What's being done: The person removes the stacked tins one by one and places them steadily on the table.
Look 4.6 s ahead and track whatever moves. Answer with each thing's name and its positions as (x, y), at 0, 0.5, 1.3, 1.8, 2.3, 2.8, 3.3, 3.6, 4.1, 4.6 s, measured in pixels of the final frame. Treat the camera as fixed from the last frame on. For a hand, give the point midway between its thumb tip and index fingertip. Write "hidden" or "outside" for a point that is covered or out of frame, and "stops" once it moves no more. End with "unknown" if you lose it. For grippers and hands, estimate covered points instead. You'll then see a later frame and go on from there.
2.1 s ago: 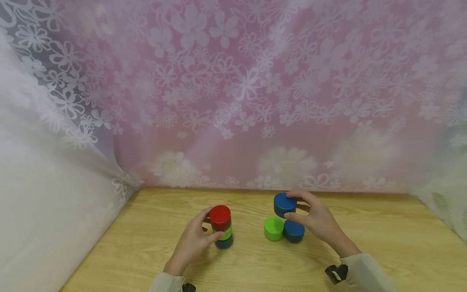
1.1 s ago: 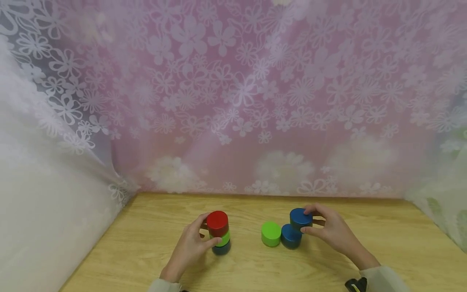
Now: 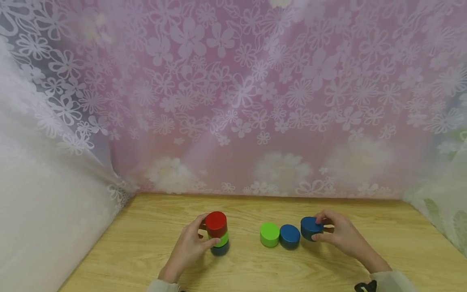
blue round tin: (312, 228) (312, 235) (310, 238) stops
left hand: (223, 226) (223, 226) (223, 226) (222, 225) (222, 228) (221, 233) (221, 234) stops
right hand: (317, 230) (318, 238) (317, 241) (313, 227) (300, 212) (279, 207) (265, 208) (257, 210) (243, 214) (228, 217)

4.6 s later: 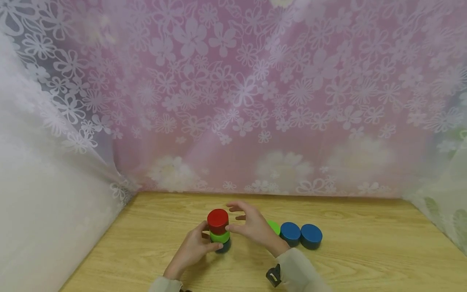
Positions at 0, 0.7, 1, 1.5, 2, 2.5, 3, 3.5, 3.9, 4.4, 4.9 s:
red round tin: (218, 221) (218, 221) (218, 221) (218, 221) (221, 219) (229, 215) (239, 215) (256, 213) (274, 212) (289, 213) (297, 215)
right hand: (230, 215) (223, 217) (222, 218) (222, 219) (225, 216) (233, 214) (243, 212) (260, 211) (277, 210) (291, 210) (300, 213)

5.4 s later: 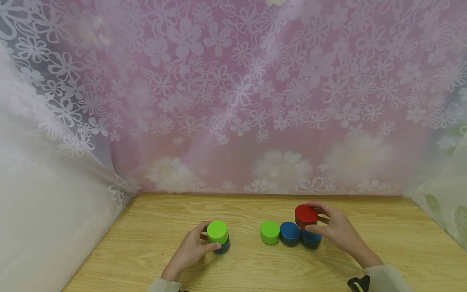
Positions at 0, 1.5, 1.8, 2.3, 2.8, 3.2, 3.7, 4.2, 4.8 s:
red round tin: (306, 217) (330, 226) (333, 227) (333, 235) stops
right hand: (309, 214) (333, 225) (334, 227) (334, 233) (334, 235) (323, 217) (283, 208) (251, 216) (230, 225)

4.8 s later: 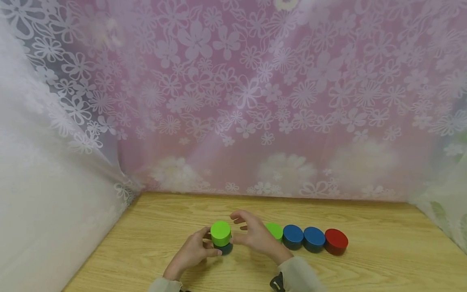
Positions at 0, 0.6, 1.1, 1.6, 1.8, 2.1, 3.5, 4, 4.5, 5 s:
lime green round tin: (221, 233) (220, 233) (220, 233) (225, 231) (229, 229) (236, 228) (278, 218) (292, 217) (304, 218) (317, 220)
right hand: (233, 226) (226, 229) (224, 229) (228, 227) (232, 225) (239, 224) (280, 214) (293, 215) (305, 216) (317, 218)

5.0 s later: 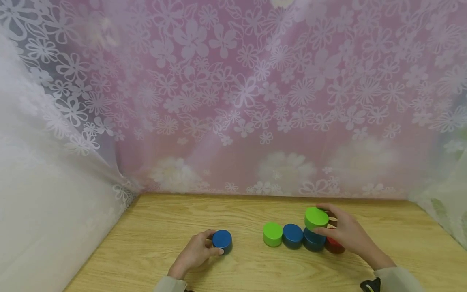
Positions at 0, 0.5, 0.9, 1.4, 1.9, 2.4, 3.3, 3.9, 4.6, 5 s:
lime green round tin: (317, 219) (324, 221) (329, 225) (336, 226) (340, 228) (345, 229) (359, 232) (360, 240) stops
right hand: (317, 217) (324, 221) (329, 224) (337, 225) (341, 225) (346, 228) (360, 229) (361, 236) (360, 235) (361, 221)

